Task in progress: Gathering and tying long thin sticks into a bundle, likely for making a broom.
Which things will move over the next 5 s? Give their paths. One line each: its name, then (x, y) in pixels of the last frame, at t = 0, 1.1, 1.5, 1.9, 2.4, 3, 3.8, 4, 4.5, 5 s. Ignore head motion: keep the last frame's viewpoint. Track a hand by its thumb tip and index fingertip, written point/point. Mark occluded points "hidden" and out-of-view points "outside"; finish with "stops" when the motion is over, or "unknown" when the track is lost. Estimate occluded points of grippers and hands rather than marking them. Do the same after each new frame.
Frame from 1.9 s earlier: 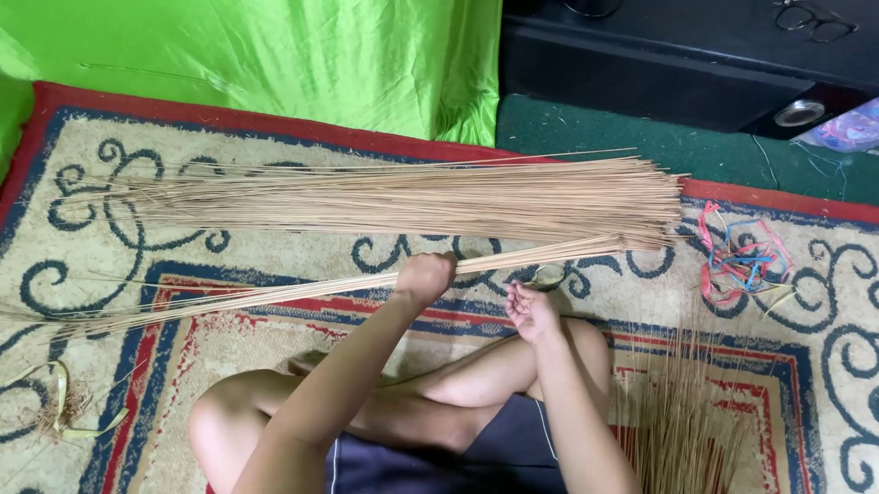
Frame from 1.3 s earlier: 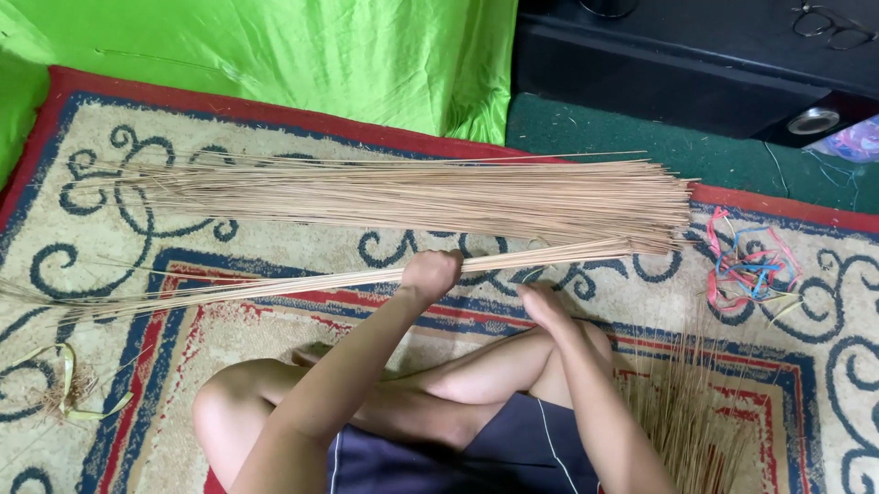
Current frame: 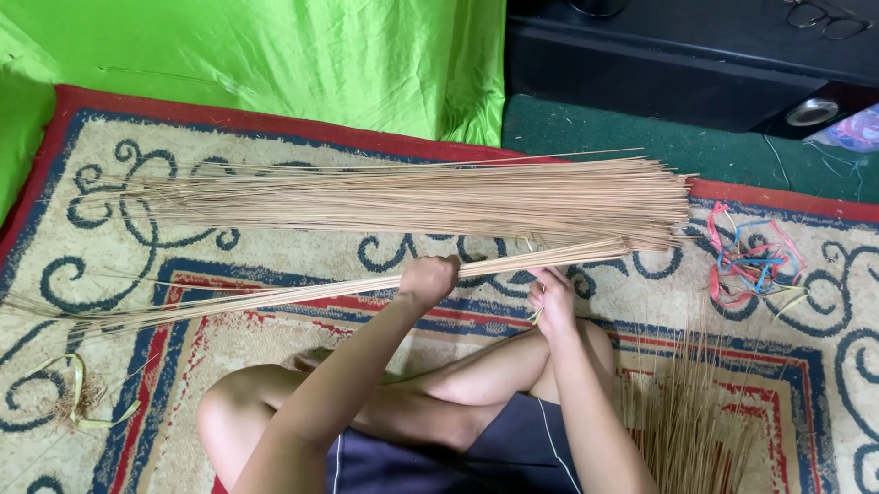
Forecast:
thin bundle of long sticks: (346, 287) (351, 293) (347, 297) (350, 307) (353, 307) stops
yellow-green tying strip: (536, 295) (546, 250) (534, 255) (537, 258) (536, 271) (542, 292) (534, 262) (537, 262) (538, 271) (537, 270)
left hand: (443, 278)/(441, 284) (447, 288)/(443, 295) (485, 301)/(477, 297) (504, 288)/(506, 281) (504, 294)/(531, 282) (508, 294)/(530, 281) (494, 295)/(523, 255) (495, 298)/(523, 250) (500, 295)/(520, 274) (504, 287)/(516, 282)
right hand: (536, 273)/(532, 263) (543, 258)/(536, 262) (538, 266)/(529, 270) (539, 267)/(529, 271) (542, 272)/(532, 274) (540, 263)/(532, 270) (532, 270)/(535, 283) (534, 276)/(525, 268) (534, 275)/(537, 286) (547, 299)/(536, 298)

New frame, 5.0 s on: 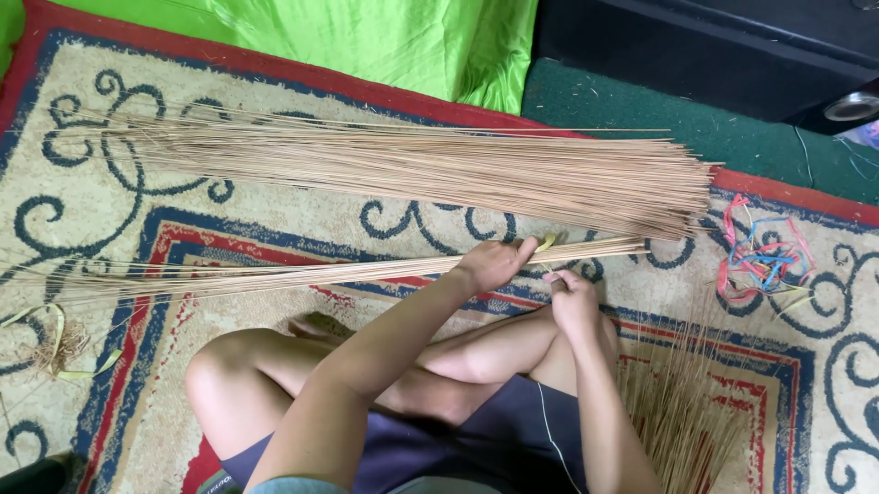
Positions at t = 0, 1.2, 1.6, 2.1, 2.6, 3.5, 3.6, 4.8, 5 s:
yellow-green tying strip: (547, 248) (544, 256) (540, 266) (536, 266) (545, 272) (534, 265) (535, 267) (542, 279) (537, 275)
right hand: (553, 279)/(542, 277) (582, 308)/(569, 275) (552, 291)/(543, 272) (550, 308)/(539, 294) (590, 321)/(577, 314) (537, 308)/(527, 270) (536, 317)/(516, 290) (597, 328)/(580, 334) (602, 301)/(586, 310)

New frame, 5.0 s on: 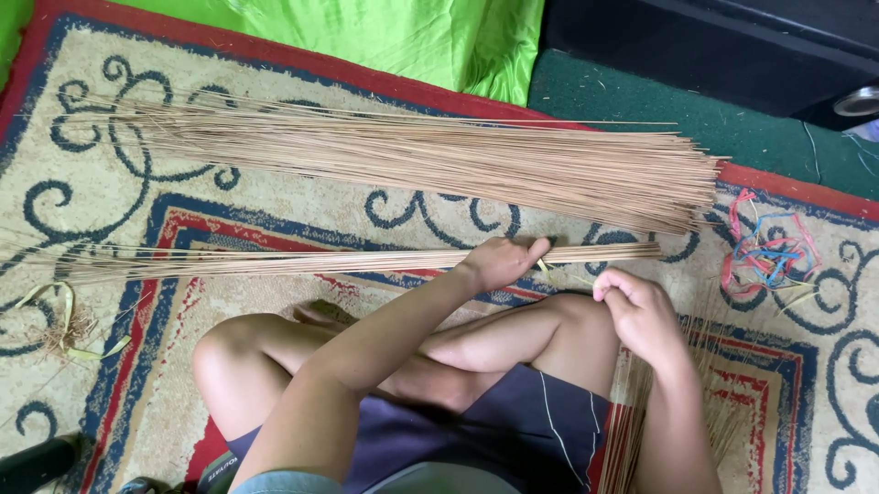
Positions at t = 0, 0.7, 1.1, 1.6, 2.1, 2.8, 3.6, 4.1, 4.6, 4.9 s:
thin bundle of long sticks: (367, 261) (372, 264) (386, 269) (400, 277) (413, 254) (389, 256) (390, 266) (409, 299) (395, 257) (399, 263)
yellow-green tying strip: (545, 265) (553, 266) (558, 271) (558, 295) (571, 274) (565, 288) (561, 280) (574, 332) (561, 270) (570, 266)
left hand: (519, 262)/(539, 250) (548, 269)/(547, 258) (544, 278)/(542, 276) (536, 302)/(546, 295) (558, 265)/(557, 256) (547, 272)/(567, 269) (547, 293)/(569, 294) (552, 344)/(557, 350) (532, 266)/(574, 240) (559, 266)/(573, 245)
right hand: (610, 290)/(594, 299) (616, 250)/(602, 267) (581, 203)/(573, 214) (574, 218)/(556, 226) (544, 281)/(546, 285) (577, 327)/(573, 323) (595, 262)/(581, 267) (577, 296)/(562, 308) (571, 269)/(561, 271) (579, 269)/(573, 270)

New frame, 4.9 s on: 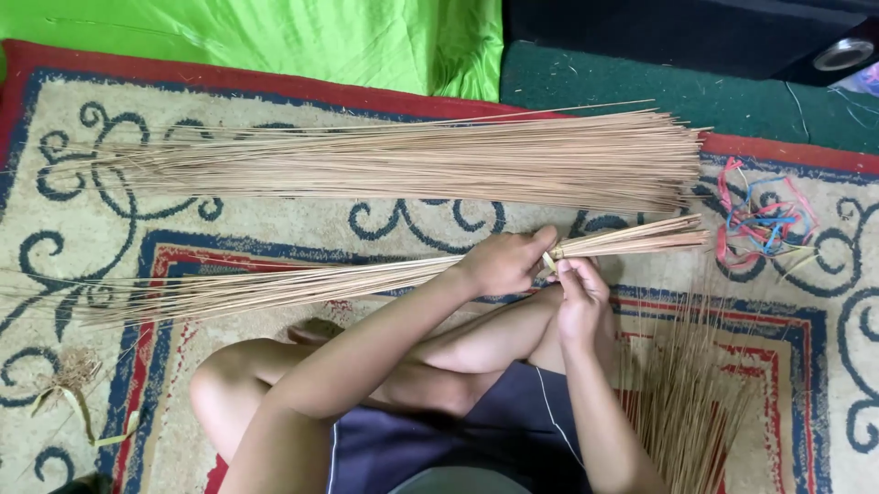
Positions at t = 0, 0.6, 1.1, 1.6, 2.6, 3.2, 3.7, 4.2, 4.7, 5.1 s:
thin bundle of long sticks: (380, 277) (376, 274) (362, 270) (344, 270) (341, 266) stops
yellow-green tying strip: (552, 261) (554, 255) (546, 257) (524, 249) (532, 247) (529, 242) (529, 239) (534, 229) (530, 237) (533, 240)
left hand: (540, 263)/(553, 240) (548, 264)/(540, 248) (538, 269)/(535, 266) (519, 255)/(524, 245) (532, 245)/(537, 242) (525, 233)/(533, 235) (531, 234)/(538, 233) (528, 240)/(533, 239) (526, 231)/(531, 230) (525, 228)/(528, 224)
right hand: (563, 263)/(556, 264) (564, 258)/(560, 256) (555, 248)/(552, 248) (535, 239)/(531, 242) (539, 257)/(530, 257) (539, 242)/(537, 237) stops

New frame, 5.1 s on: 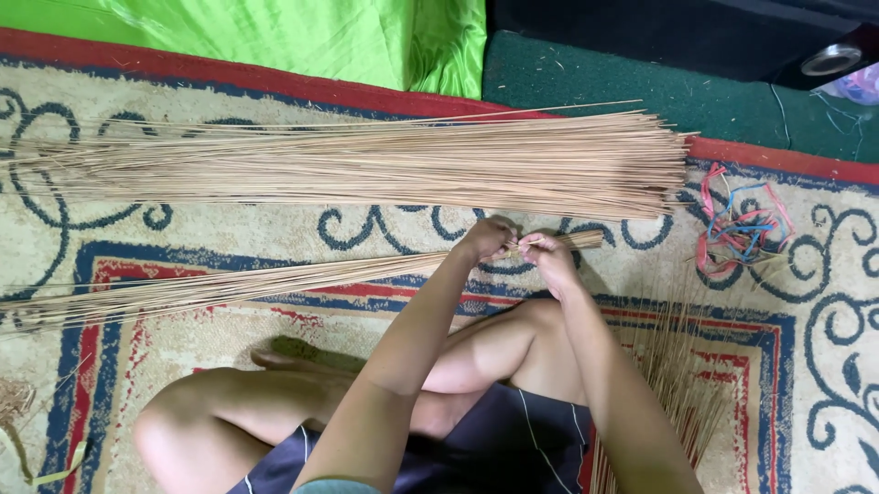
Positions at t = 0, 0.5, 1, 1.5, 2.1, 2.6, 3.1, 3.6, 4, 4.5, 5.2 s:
left hand: (511, 233)/(513, 227) (524, 241)/(518, 246) (524, 251)/(518, 247) (517, 246)/(515, 244) (522, 241)/(517, 237) (514, 240)/(507, 236) (502, 240)/(504, 243) (496, 232)/(496, 231) (508, 230)/(506, 227) (511, 228)/(511, 226) (508, 222)/(512, 223)
right hand: (521, 246)/(520, 240) (524, 245)/(522, 238) (522, 245)/(521, 238) (520, 245)/(521, 235) (521, 250)/(520, 234) (522, 253)/(520, 246) (524, 268)/(522, 271) (527, 267)/(516, 267) (516, 263)/(511, 266) (513, 266)/(512, 270) (513, 270)/(513, 274)

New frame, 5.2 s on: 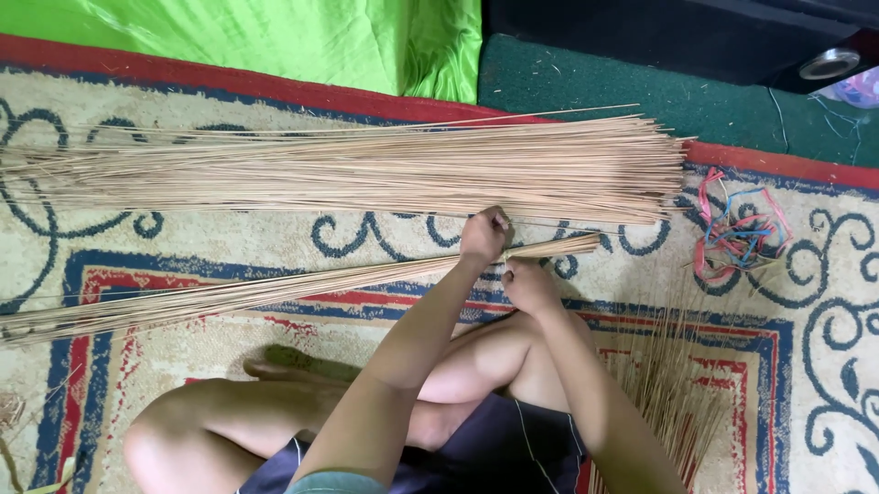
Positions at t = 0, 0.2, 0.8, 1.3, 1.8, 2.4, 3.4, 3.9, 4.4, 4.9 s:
left hand: (504, 226)/(508, 227) (499, 229)/(500, 227) (499, 234)/(499, 232) (501, 241)/(505, 236) (509, 235)/(512, 230) (508, 246)/(513, 238) (509, 247)/(516, 247) stops
right hand: (509, 274)/(509, 279) (511, 268)/(507, 266) (514, 246)/(511, 238) (507, 243)/(506, 238) (507, 246)/(504, 238) (510, 245)/(509, 240) (510, 251)/(510, 245) (518, 255)/(516, 251) stops

